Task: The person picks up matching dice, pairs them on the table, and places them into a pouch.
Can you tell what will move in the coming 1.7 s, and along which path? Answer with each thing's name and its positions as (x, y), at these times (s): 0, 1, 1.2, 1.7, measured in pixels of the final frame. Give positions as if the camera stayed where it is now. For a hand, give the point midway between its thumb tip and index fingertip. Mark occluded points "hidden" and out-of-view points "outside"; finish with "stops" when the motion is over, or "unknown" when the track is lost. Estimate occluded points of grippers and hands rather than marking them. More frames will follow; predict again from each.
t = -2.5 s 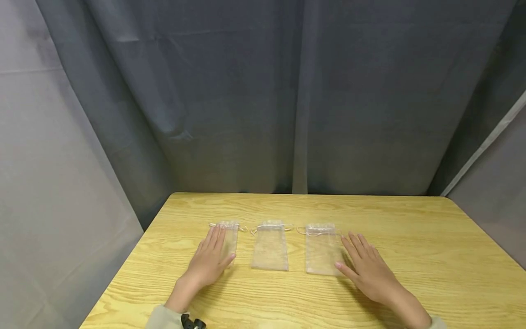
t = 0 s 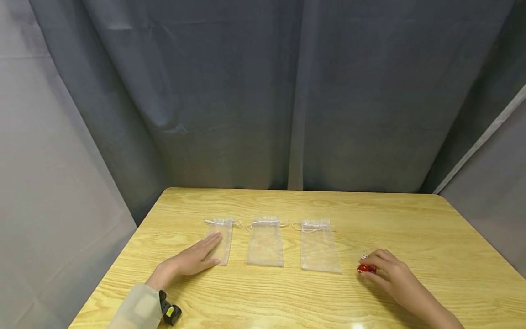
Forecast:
red die: (362, 269) (344, 280) (330, 282) (299, 284)
right hand: (365, 267) (346, 278) (332, 280) (303, 282)

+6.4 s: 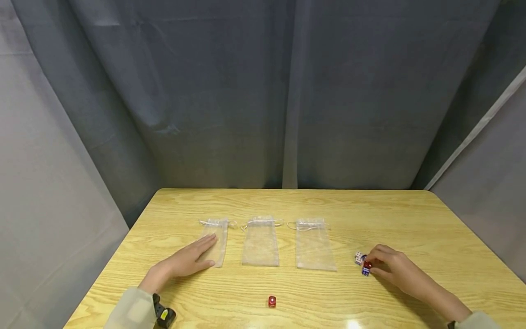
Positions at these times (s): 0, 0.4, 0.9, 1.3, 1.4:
red die: (367, 265) (369, 264) (373, 268) (354, 273) (348, 274)
right hand: (371, 265) (373, 263) (377, 267) (360, 271) (354, 272)

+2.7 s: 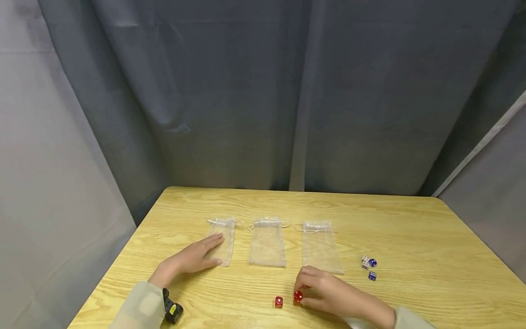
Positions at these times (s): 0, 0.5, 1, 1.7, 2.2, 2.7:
sheer white drawstring pouch: (219, 242) (219, 242) (219, 244) (220, 242) (222, 237) (228, 233)

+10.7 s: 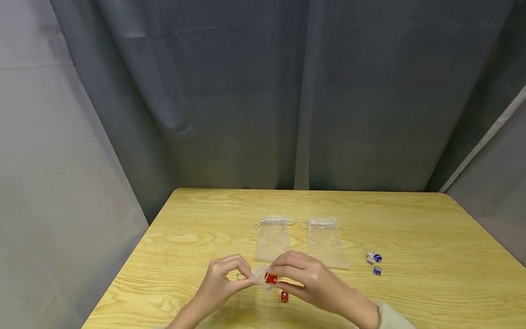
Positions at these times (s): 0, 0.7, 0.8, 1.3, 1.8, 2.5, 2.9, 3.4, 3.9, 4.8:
red die: (284, 297) (284, 297) (284, 297) (284, 297) (284, 295) (287, 285) (289, 276) (276, 290) (274, 293) (272, 305)
red die: (271, 278) (253, 283) (251, 283) (251, 284) (250, 285) (252, 290) (252, 292) (255, 294) (253, 290) (264, 304)
sheer white drawstring pouch: (264, 278) (265, 286) (265, 286) (263, 286) (264, 288) (265, 290) (266, 292) (266, 291) (267, 292) (267, 296)
right hand: (277, 277) (285, 277) (290, 274) (289, 281) (288, 295) (292, 284) (294, 275) (282, 288) (285, 288) (289, 293)

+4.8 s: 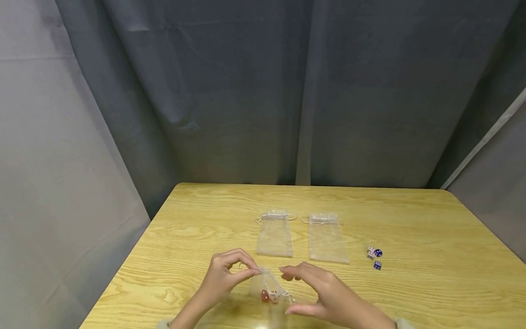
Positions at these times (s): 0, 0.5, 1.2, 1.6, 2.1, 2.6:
red die: (265, 296) (264, 298) (264, 299) (265, 308) (261, 294) (261, 294)
left hand: (266, 269) (262, 264) (253, 274) (245, 273) (236, 260) (231, 256)
right hand: (290, 285) (291, 280) (290, 278) (295, 272) (305, 262) (313, 257)

